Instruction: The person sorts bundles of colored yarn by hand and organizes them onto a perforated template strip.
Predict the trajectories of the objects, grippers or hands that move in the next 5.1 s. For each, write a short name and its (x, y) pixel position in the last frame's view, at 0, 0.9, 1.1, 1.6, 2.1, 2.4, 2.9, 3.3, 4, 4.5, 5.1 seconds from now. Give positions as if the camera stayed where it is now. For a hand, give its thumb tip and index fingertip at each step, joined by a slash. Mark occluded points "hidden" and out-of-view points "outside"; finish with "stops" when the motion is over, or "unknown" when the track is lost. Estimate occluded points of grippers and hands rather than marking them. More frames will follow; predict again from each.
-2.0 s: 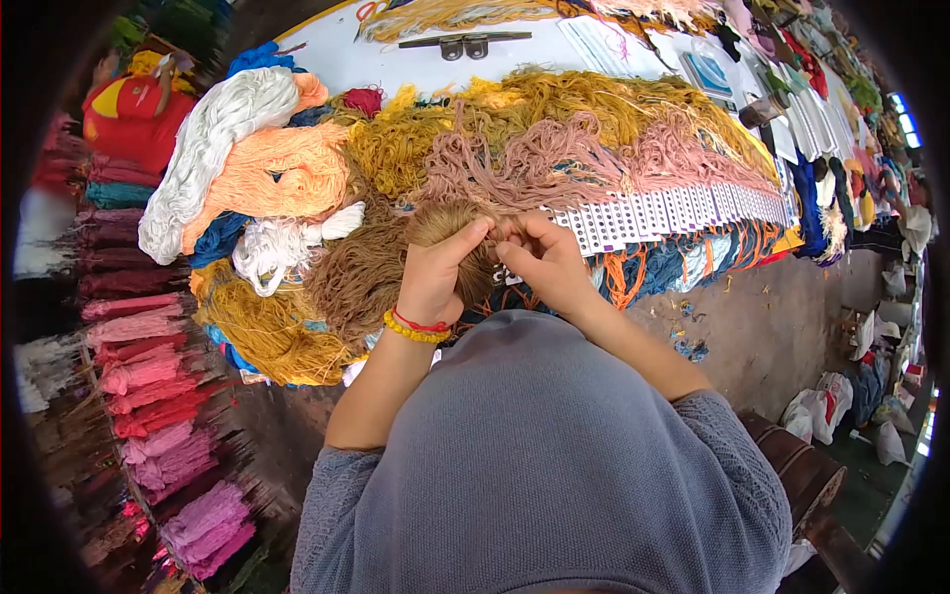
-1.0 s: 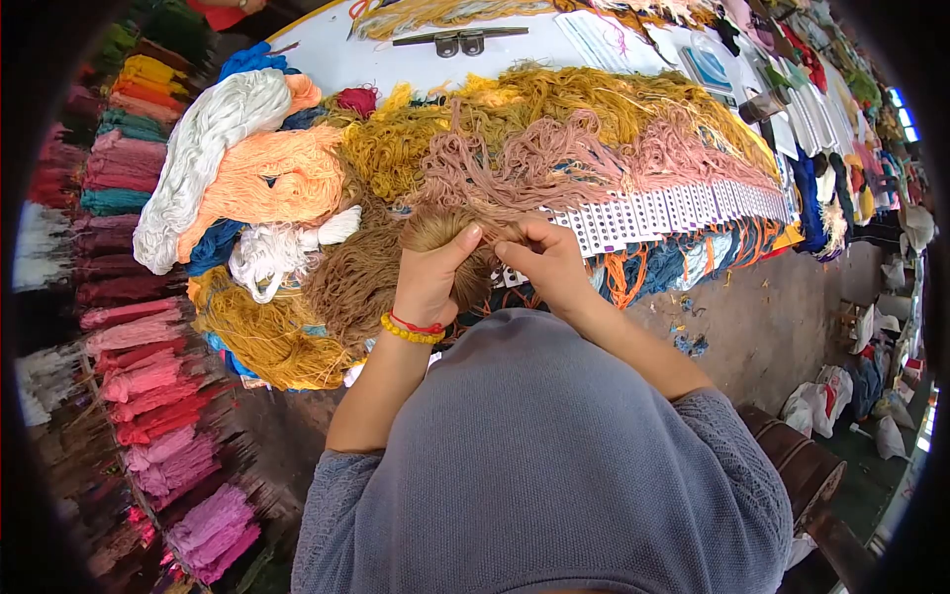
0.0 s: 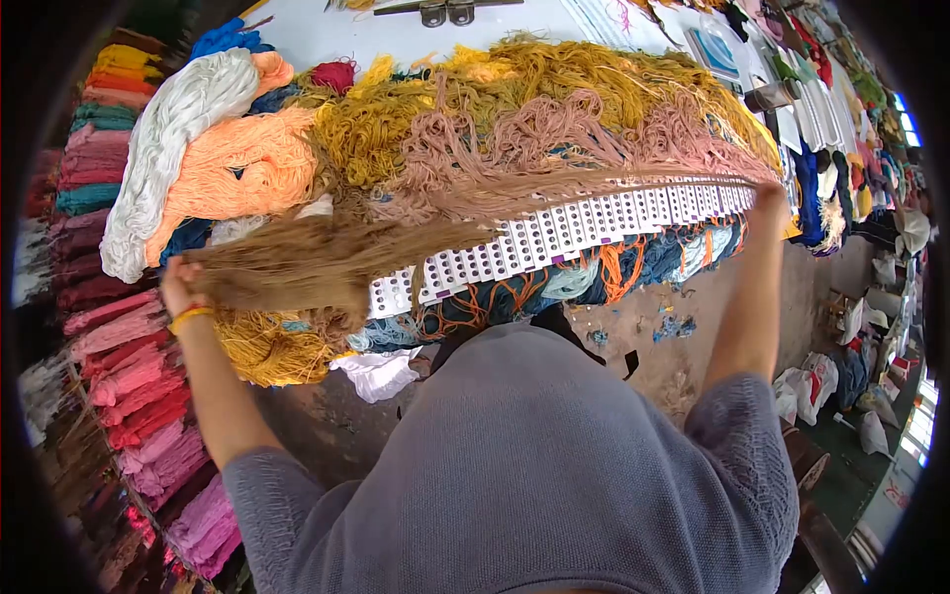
brown yarn bundle: (289, 267) (396, 244) (398, 243) (396, 243) (402, 242) (401, 242) (355, 258) (264, 232) (413, 187) (551, 215) (406, 281)
thin bunch of brown strands: (609, 178) (612, 196) (610, 196) (612, 199) (611, 204) (594, 210) (431, 244) (425, 238) (425, 238) hidden hidden
left hand: (177, 254)/(181, 259) (519, 227)/(519, 227) (520, 228)/(518, 220) (504, 236)/(502, 244) (507, 233)/(511, 236) (512, 232)/(520, 231) (303, 247)/(305, 259) (167, 123)/(176, 126) (392, 109)/(406, 126) (604, 170)/(623, 168) (463, 223)/(502, 208)
right hand: (773, 188)/(767, 181) (530, 233)/(534, 228) (528, 234)/(533, 227) (532, 235)/(539, 223) (533, 235)/(539, 225) (524, 244)/(528, 232) (516, 248)/(520, 218) (526, 237)/(530, 218) (670, 79)/(664, 54) (618, 210)/(606, 188) (524, 249)/(513, 249)

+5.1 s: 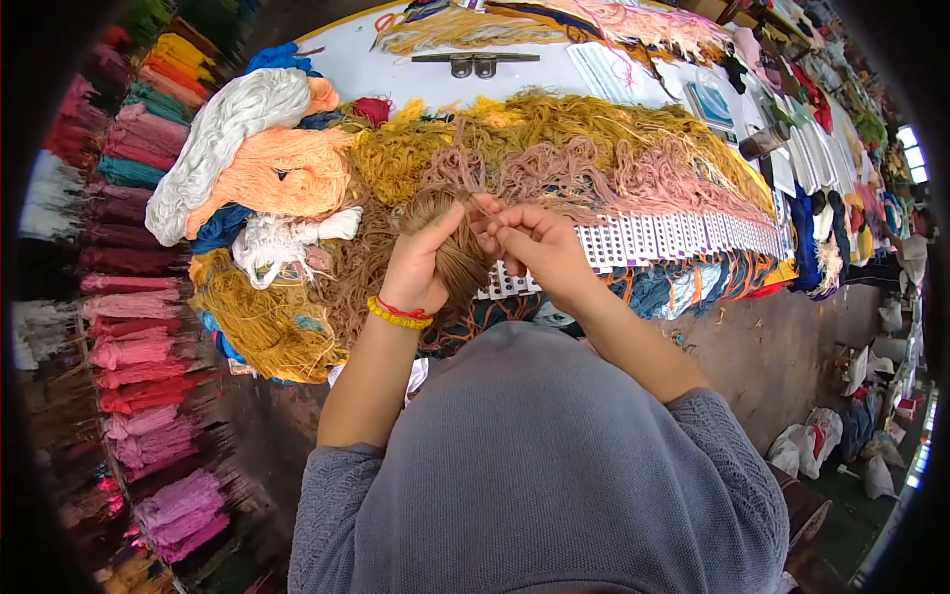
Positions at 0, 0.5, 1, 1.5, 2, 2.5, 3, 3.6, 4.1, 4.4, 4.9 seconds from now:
brown yarn bundle: (408, 245) (384, 246) (391, 247) (390, 248) (390, 244) (392, 241) (395, 245) (396, 246) (397, 248) (399, 248) (399, 258)
left hand: (454, 203)/(485, 198) (449, 219)/(457, 206) (437, 205)/(473, 212) (436, 214)/(472, 215) (446, 223)/(466, 210) (465, 244)/(463, 201) (472, 255)/(468, 205) (469, 252)/(470, 211) (477, 258)/(475, 215) (470, 257)/(475, 219) (431, 230)/(475, 234)
right hand: (501, 231)/(492, 232) (469, 246)/(467, 254) (478, 246)/(472, 232) (470, 256)/(469, 254) (469, 259)/(470, 257) (475, 253)/(474, 254) (482, 260)/(487, 262) (482, 260)/(484, 261) (491, 259)/(492, 260) (500, 253)/(499, 255) (544, 219)/(504, 213)

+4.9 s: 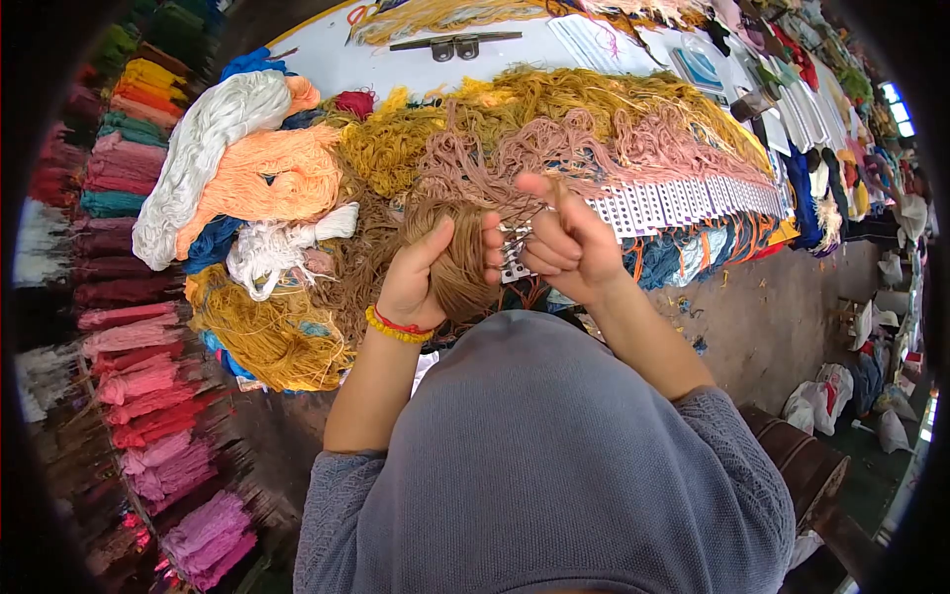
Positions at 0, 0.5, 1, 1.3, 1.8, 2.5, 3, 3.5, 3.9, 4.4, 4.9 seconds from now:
brown yarn bundle: (413, 249) (406, 244) (410, 231) (409, 232) (414, 234) (415, 235) (420, 237) (381, 257) (333, 261) (409, 249) (415, 245)
thin bunch of brown strands: (520, 208) (521, 222) (526, 220) (524, 220) (530, 222) (529, 221) (525, 226) (556, 194) (707, 182) (620, 196) (621, 196)
left hand: (445, 216)/(493, 216) (448, 214)/(480, 201) (478, 221)/(478, 189) (477, 219)/(478, 188) (486, 222)/(486, 191) (490, 229)/(490, 197) (483, 238)/(502, 232) (286, 241)/(292, 244) (244, 194)/(250, 194) (531, 238)/(529, 238) (536, 234)/(534, 233)
right hand: (568, 194)/(526, 191) (487, 243)/(485, 240) (497, 239)/(500, 244) (499, 238)/(501, 240) (500, 243)/(504, 241) (503, 235)/(505, 236) (549, 227)/(553, 228) (661, 161)/(661, 165) (777, 163)/(768, 162) (542, 230)/(545, 231) (538, 240)/(548, 229)

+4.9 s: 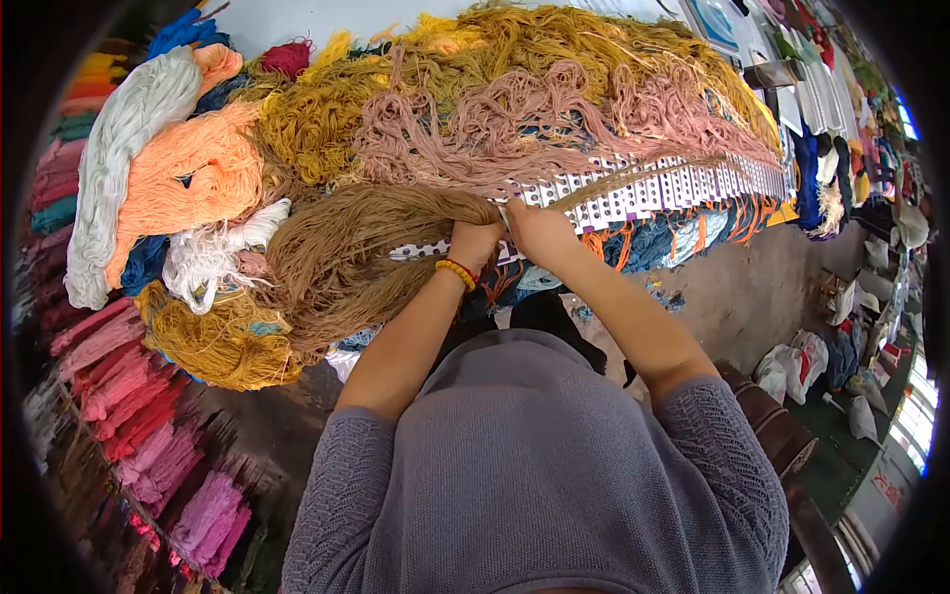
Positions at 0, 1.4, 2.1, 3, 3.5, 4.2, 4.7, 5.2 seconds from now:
brown yarn bundle: (356, 242) (360, 245) (363, 245) (293, 268) (341, 275) (334, 295) (341, 318) (347, 311)
thin bunch of brown strands: (616, 180) (625, 186) (613, 183) (403, 230) hidden hidden hidden hidden
left hand: (505, 220)/(503, 219) (464, 236)/(471, 241) (489, 220)/(503, 220) (241, 156)/(263, 159) (398, 185)/(484, 188) (428, 254)/(440, 221) (384, 246)/(468, 240) (420, 262)/(478, 245)
right hand: (507, 228)/(520, 214) (530, 212)/(534, 211) (506, 239)/(517, 221) (495, 226)/(503, 204) (458, 225)/(455, 223) (464, 269)/(453, 269) (491, 278)/(463, 266) (470, 299)/(470, 297)

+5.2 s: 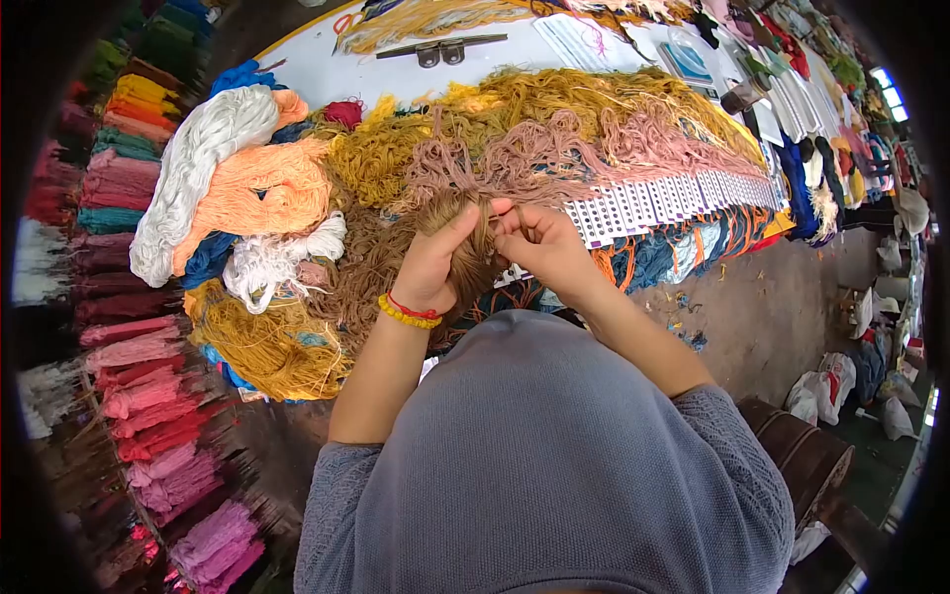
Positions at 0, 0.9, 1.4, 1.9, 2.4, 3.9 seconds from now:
thin bunch of brown strands: hidden hidden hidden hidden (504, 202) (517, 218)
left hand: (466, 208)/(502, 206) (484, 237)/(492, 208) (489, 234)/(484, 196) (471, 225)/(484, 198) (461, 225)/(479, 212) (440, 209)/(485, 206)
right hand: (498, 240)/(498, 240) (504, 235)/(503, 237) (498, 237)/(499, 240) (499, 228)/(499, 231) (542, 189)/(503, 185) (487, 230)/(478, 217)

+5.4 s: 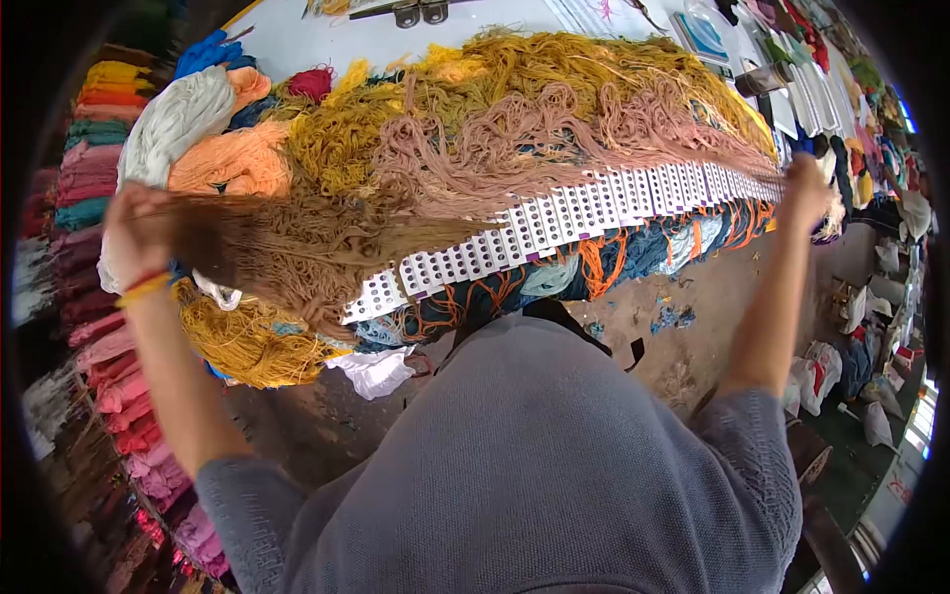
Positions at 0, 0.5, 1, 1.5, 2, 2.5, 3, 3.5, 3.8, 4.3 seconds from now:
brown yarn bundle: (275, 249) (378, 231) (380, 230) (381, 231) (378, 231) (388, 232) (372, 237) (335, 225) (432, 204) (513, 220)
thin bunch of brown strands: (690, 157) (628, 187) (628, 185) (623, 187) (617, 187) (603, 192) (448, 228) (429, 233) hidden hidden
left hand: (136, 186)/(138, 194) (510, 217)/(507, 230) (518, 215)/(518, 216) (504, 225)/(504, 225) (508, 222)/(501, 221) (511, 215)/(519, 209) (344, 236)/(346, 248) (363, 157)/(377, 156) (477, 115)/(539, 124) (583, 154)/(630, 172)
right hand: (803, 162)/(794, 157) (527, 216)/(531, 215) (528, 220)/(532, 211) (529, 214)/(540, 204) (533, 220)/(541, 207) (521, 229)/(525, 215) (513, 233)/(518, 205) (492, 218)/(497, 207) (539, 187)/(526, 175) (621, 204)/(617, 196)

